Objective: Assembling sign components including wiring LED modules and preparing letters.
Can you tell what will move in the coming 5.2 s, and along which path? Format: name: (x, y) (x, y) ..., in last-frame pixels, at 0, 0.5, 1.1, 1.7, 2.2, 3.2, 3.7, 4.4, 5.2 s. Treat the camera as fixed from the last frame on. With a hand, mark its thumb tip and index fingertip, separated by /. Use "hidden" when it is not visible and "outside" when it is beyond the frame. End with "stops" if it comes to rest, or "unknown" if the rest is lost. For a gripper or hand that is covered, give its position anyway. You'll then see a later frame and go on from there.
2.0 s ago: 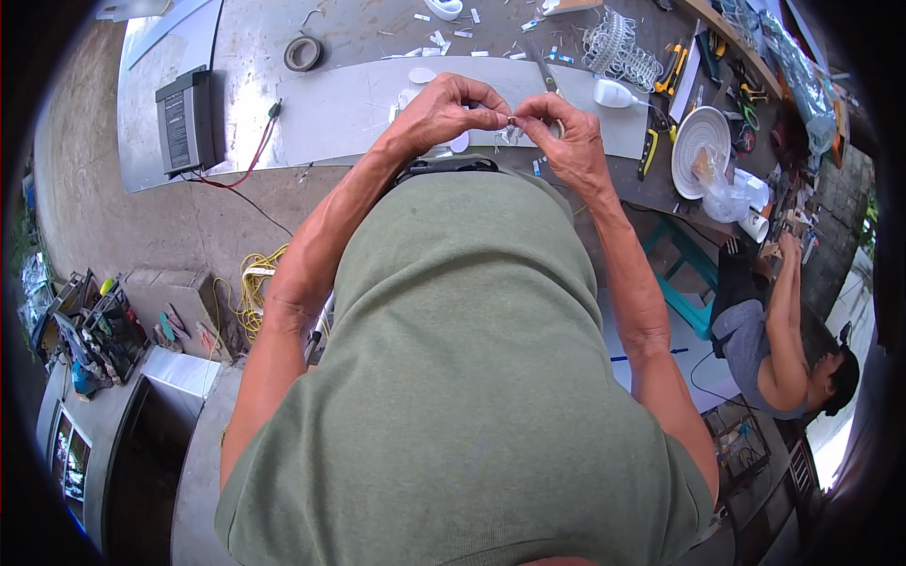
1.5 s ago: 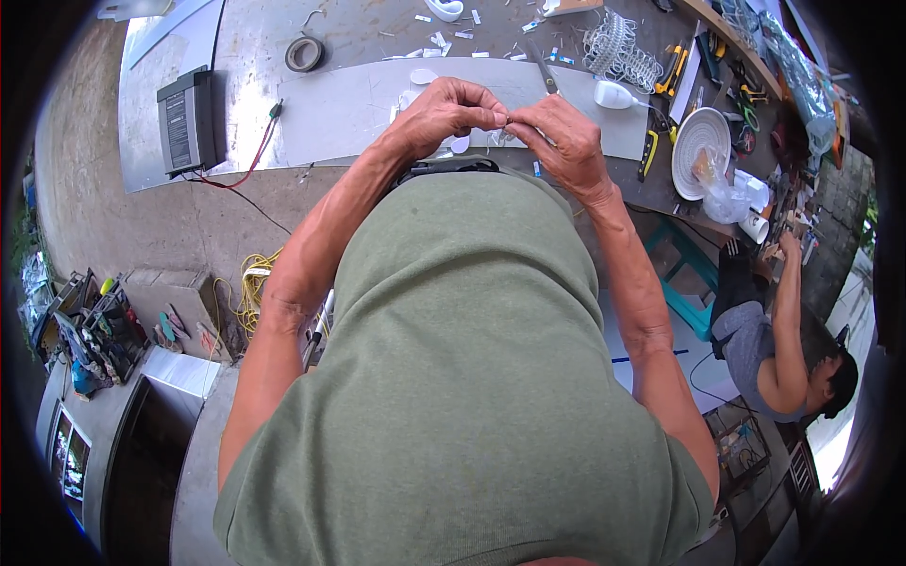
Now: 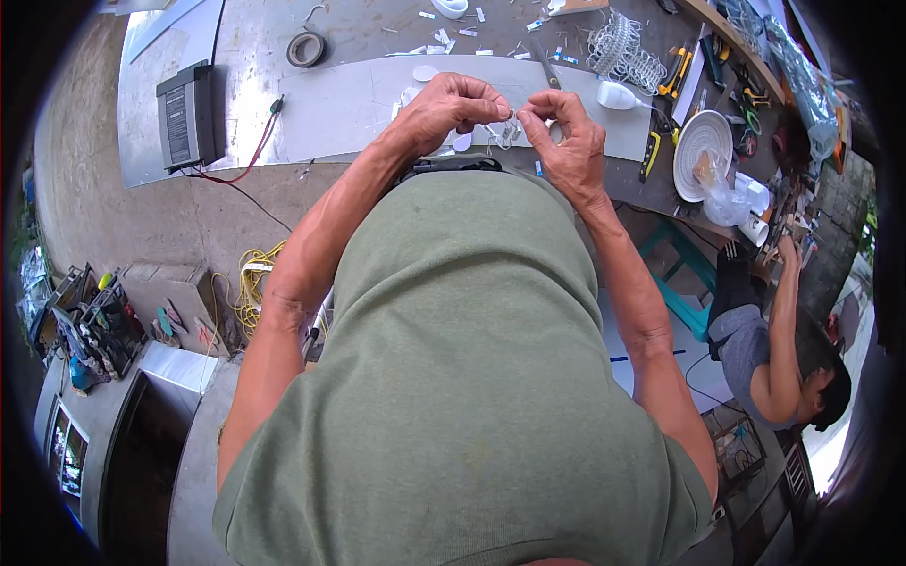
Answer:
left hand: (506, 111)/(502, 117) (512, 119)/(505, 116) (506, 117)/(501, 117) (507, 123)/(500, 115) (511, 121)/(504, 112) (507, 130)/(502, 133) (503, 133)/(499, 134) (502, 131)/(498, 131) (505, 125)/(498, 128)
right hand: (526, 115)/(531, 102) (525, 120)/(526, 109) (520, 121)/(519, 105) (517, 120)/(516, 113) (522, 109)/(520, 119) (519, 129)/(514, 119) (516, 134)/(515, 125) (513, 128)/(516, 121) (516, 129)/(509, 115)

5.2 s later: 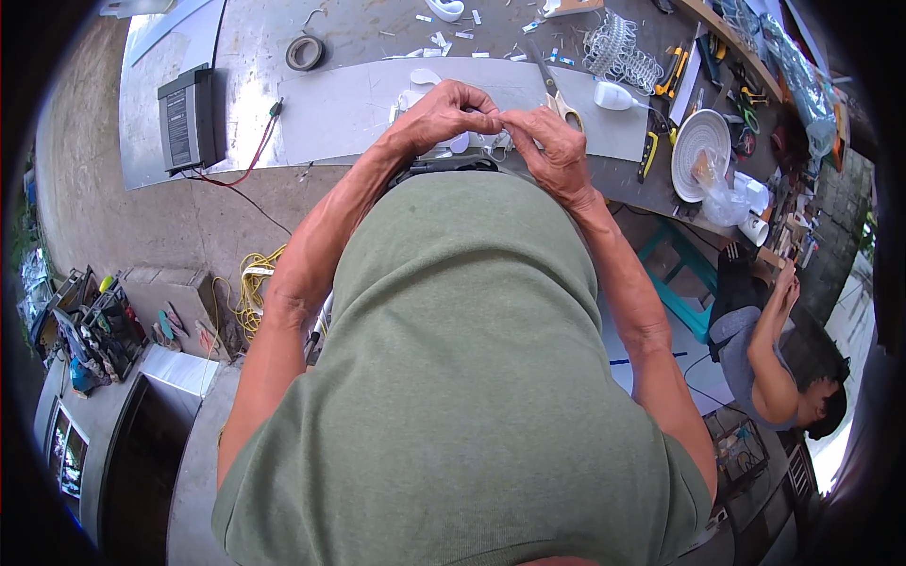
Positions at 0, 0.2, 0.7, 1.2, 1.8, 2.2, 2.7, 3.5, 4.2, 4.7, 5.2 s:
left hand: (501, 126)/(495, 129) (503, 130)/(497, 133) (498, 121)/(494, 119) (501, 125)/(492, 117) (500, 119)/(492, 111) (491, 122)/(482, 118) (489, 125)/(484, 118) (495, 122)/(491, 121) (493, 127)/(488, 129) (496, 133)/(489, 134) (499, 122)/(492, 122)

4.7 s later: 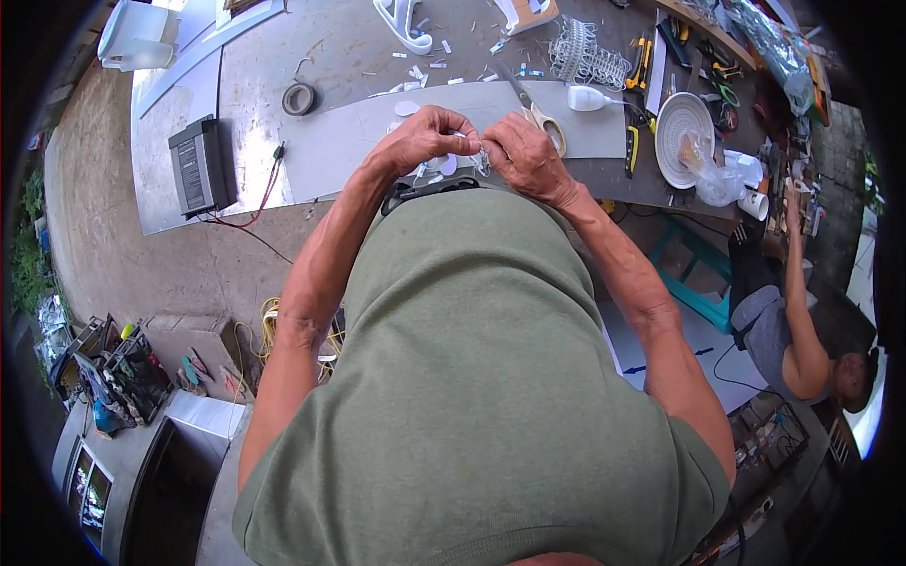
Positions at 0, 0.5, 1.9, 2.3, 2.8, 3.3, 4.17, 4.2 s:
white wired LED module string: (476, 158) (477, 148) (447, 154) (445, 154) (478, 151) (463, 133) (462, 148) (465, 149)
left hand: (479, 147)/(474, 150) (481, 137)/(475, 139) (468, 130)/(464, 131) (474, 131)/(467, 123) (491, 133)/(483, 126) (489, 121)/(478, 112) (468, 135)/(463, 128) (465, 136)/(462, 129)
right hand: (488, 148)/(489, 141) (495, 139)/(492, 127) (475, 135)/(479, 135) (476, 129)/(481, 125) (502, 124)/(507, 123) (481, 113)/(493, 113) (474, 129)/(477, 126) (473, 131)/(476, 128)

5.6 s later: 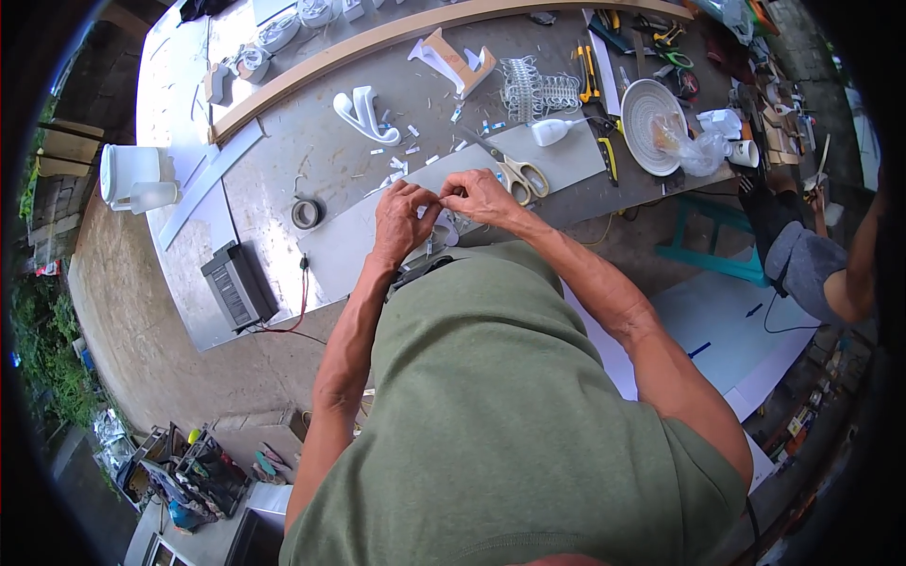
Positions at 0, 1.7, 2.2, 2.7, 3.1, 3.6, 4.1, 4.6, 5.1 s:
white wired LED module string: (446, 224) (450, 242) stops
black electrical tape roll: (307, 214) (413, 195) (416, 195) (414, 195) (416, 199) (414, 219) (425, 231) (442, 241) (435, 255)
left hand: (438, 207)/(435, 201) (437, 213)/(419, 171) (433, 213)/(425, 174) (434, 222)/(430, 186) (433, 224)/(431, 190) (433, 225)/(433, 212) (430, 236)/(442, 213) (452, 262)/(459, 228) (446, 263)/(440, 245)
right hand: (446, 201)/(446, 196) (427, 167)/(419, 161) (435, 175)/(437, 170) (438, 183)/(443, 175) (436, 191)/(444, 185) (436, 213)/(445, 206) (461, 198)/(467, 194) (475, 208)/(477, 201) (458, 207)/(461, 201)

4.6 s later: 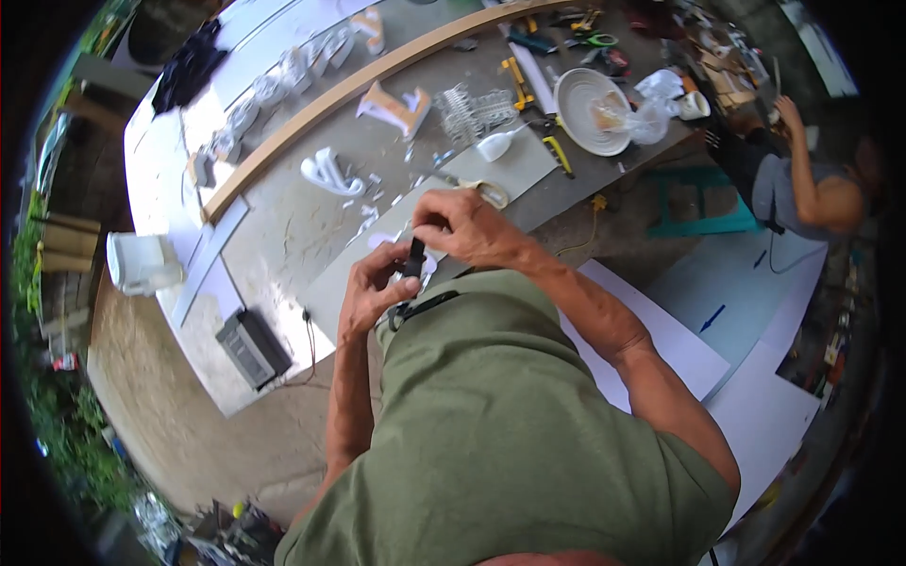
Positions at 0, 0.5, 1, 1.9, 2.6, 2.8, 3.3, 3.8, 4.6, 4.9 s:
black electrical tape roll: (409, 272) (403, 287) (404, 274) (395, 278) (372, 276) (368, 278) (353, 280) (357, 285) (375, 286) (373, 288)
cream-handled scissors: (467, 187) (467, 187) (467, 187) (471, 183) (491, 192) (480, 185) (462, 182) (473, 227) (462, 233) (460, 233)
left hand: (418, 285)/(420, 255) (414, 288)/(409, 275) (419, 278)/(411, 239) (406, 257)/(402, 221) (383, 251)/(382, 215) (377, 252)/(374, 213) (364, 257)/(351, 203) (373, 272)/(354, 191) (392, 276)/(375, 193) (391, 279)/(375, 194)
right hand: (423, 232)/(423, 226) (411, 236)/(414, 231) (412, 227)/(414, 226) (493, 198)/(489, 185) (496, 205)/(493, 201) (490, 204)/(485, 196) (479, 217)/(466, 195) (505, 250)/(489, 236) (493, 247)/(480, 242) (488, 247)/(476, 242)

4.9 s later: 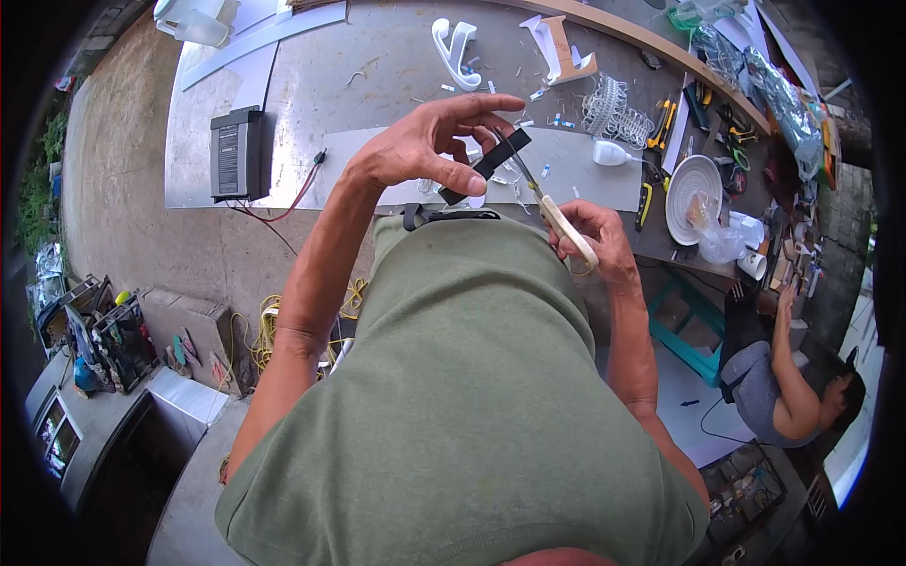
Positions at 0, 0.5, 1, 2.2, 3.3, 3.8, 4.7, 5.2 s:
black electrical tape roll: (454, 191) (451, 192) (402, 145) stops
cream-handled scissors: (545, 202) (540, 205) (579, 176) stops
short piece of black tape: hidden (517, 144) (405, 80) (482, 150) (537, 168) (540, 237) (515, 176) (507, 167)
left hand: (483, 198)/(516, 107) (478, 199)/(512, 109) (436, 147)/(405, 75) (479, 165)/(472, 120) (454, 136)/(449, 130) (414, 164)/(414, 159) (473, 159)/(470, 149) (482, 158)/(481, 152)
right hand: (563, 238)/(549, 221) (551, 241)/(545, 222) (577, 210)/(591, 199) (508, 154)/(514, 154) (543, 179)/(546, 176) (547, 245)/(543, 245) (525, 179)/(527, 177) (514, 171)/(511, 169)

